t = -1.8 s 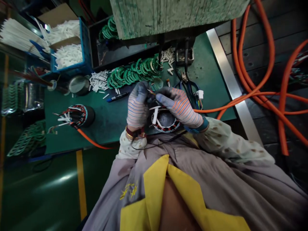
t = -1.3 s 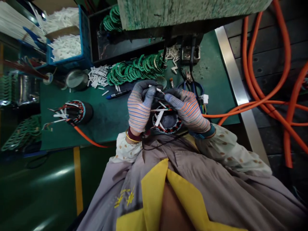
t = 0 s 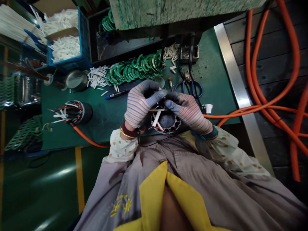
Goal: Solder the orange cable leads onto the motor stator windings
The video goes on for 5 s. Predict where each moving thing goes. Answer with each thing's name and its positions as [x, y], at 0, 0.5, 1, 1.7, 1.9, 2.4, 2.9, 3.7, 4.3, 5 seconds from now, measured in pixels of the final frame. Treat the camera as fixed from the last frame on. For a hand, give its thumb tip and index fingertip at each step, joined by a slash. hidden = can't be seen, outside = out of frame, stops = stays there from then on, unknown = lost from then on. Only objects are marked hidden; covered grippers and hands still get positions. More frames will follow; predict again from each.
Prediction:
motor stator with orange cable: [166, 120] [160, 115] [160, 116] [160, 115] [160, 116] [160, 116] [160, 116] [158, 116] [155, 115] [154, 115]
black soldering iron: [191, 53] [191, 53] [184, 66] [173, 86] [173, 91] [176, 107] [179, 102] [179, 91] [159, 85] [161, 83]
left hand: [174, 91]/[160, 94] [159, 99]/[157, 97] [165, 92]/[157, 95] [166, 91]/[157, 94] [164, 92]/[153, 92] [161, 97]/[152, 93] [154, 93]/[153, 93] [151, 91]/[147, 93] [150, 87]/[146, 91] [148, 87]/[148, 85]
right hand: [163, 104]/[161, 103] [174, 101]/[172, 90] unknown

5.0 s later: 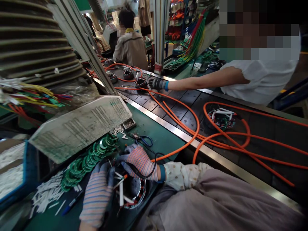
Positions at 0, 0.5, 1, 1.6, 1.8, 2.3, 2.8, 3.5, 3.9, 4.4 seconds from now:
motor stator with orange cable: [131, 190] [130, 189] [131, 189] [138, 186] stops
black soldering iron: [120, 160] hidden hidden [144, 165] [146, 166] [143, 168] [145, 167] [128, 157] [131, 155] [146, 166]
left hand: [112, 169]/[113, 165] [114, 166]/[113, 168] [114, 165]/[113, 167] [121, 165]/[119, 166] [123, 164]/[120, 164] [122, 165]/[120, 163] [122, 164]/[121, 163] [122, 163]/[119, 165] [121, 163]/[118, 165] [120, 165]/[118, 165]

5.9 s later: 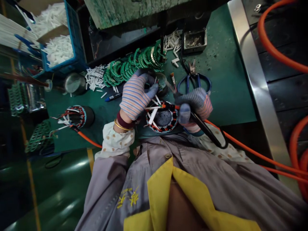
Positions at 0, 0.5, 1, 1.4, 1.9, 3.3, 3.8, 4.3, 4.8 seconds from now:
left hand: [156, 86]/[153, 87] [153, 88]/[152, 86] [153, 87]/[153, 84] [153, 86]/[150, 85] [152, 88]/[149, 87] [155, 84]/[152, 87] [156, 86]/[148, 87] [155, 85]/[148, 86] [149, 87]/[148, 85]
right hand: [175, 103]/[170, 98] [178, 110]/[169, 107] [176, 110]/[167, 107] [173, 109]/[169, 107] [174, 109]/[166, 106] [175, 112]/[168, 108] [173, 111]/[168, 108] [169, 106]/[167, 107] [169, 107]/[169, 107]

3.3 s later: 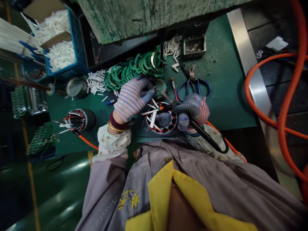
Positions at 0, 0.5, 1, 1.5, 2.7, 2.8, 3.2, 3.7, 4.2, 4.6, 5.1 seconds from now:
black soldering iron: [180, 109] [181, 109] [179, 106] [180, 106] [199, 71] [201, 68] [221, 51] [200, 47] stops
blue-handled cutters: [193, 83] [193, 83] [193, 83] [193, 83] [193, 83] [193, 83] [193, 83] [191, 80] [176, 99] [180, 101] [199, 82]
blue and black marker pen: [112, 102] [112, 102] [112, 102] [112, 102] [112, 102] [112, 102] [112, 102] [112, 102] [112, 102] [112, 102] [121, 98]
left hand: [156, 90]/[152, 92] [156, 91]/[149, 92] [156, 90]/[148, 90] [149, 91]/[149, 90] [157, 91]/[151, 91] [157, 93]/[150, 93] [155, 91]/[148, 91] [152, 91]/[146, 91] [152, 92]/[148, 92] [154, 89]/[154, 89] [127, 99]/[122, 98]
right hand: [176, 117]/[169, 113] [174, 116]/[169, 113] [170, 110]/[167, 110] [169, 111]/[169, 111] unknown

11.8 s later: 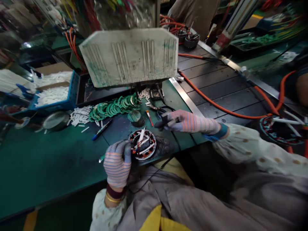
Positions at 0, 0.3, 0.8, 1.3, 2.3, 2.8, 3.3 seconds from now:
motor stator with orange cable: [143, 144] [144, 144] [146, 143] [146, 144] [139, 151] stops
left hand: [126, 144]/[130, 142] [128, 139]/[130, 139] [149, 138]/[140, 138] [141, 131]/[136, 129] [151, 139]/[146, 139] [155, 135]/[151, 138] [152, 133]/[149, 138]
right hand: [162, 132]/[159, 131] [186, 132]/[177, 133] [170, 134]/[163, 131] [156, 142]/[152, 130] [166, 137]/[161, 131] unknown

